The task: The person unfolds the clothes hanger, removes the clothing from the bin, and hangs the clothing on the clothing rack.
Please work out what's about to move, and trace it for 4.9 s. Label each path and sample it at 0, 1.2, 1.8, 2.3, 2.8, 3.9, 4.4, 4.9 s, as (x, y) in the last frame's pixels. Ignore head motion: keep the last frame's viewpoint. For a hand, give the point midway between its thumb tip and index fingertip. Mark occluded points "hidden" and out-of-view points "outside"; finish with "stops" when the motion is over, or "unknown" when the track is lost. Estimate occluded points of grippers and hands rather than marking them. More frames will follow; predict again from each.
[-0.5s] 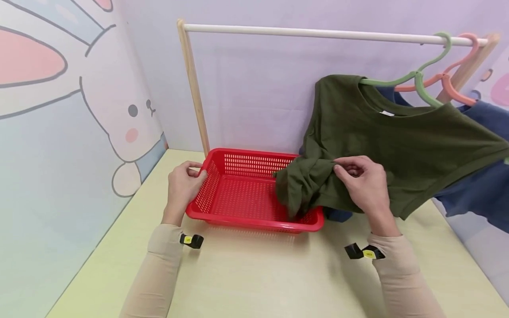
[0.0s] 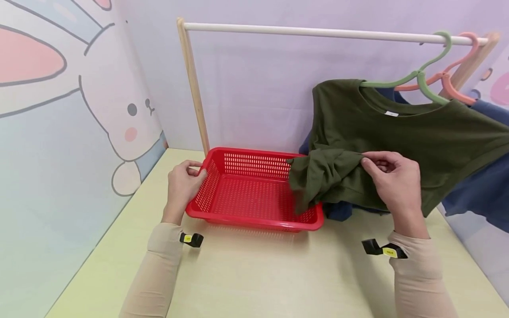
right hand: (365, 157) (374, 150) (322, 167) (311, 182) (319, 180) (394, 147) (392, 147) unknown

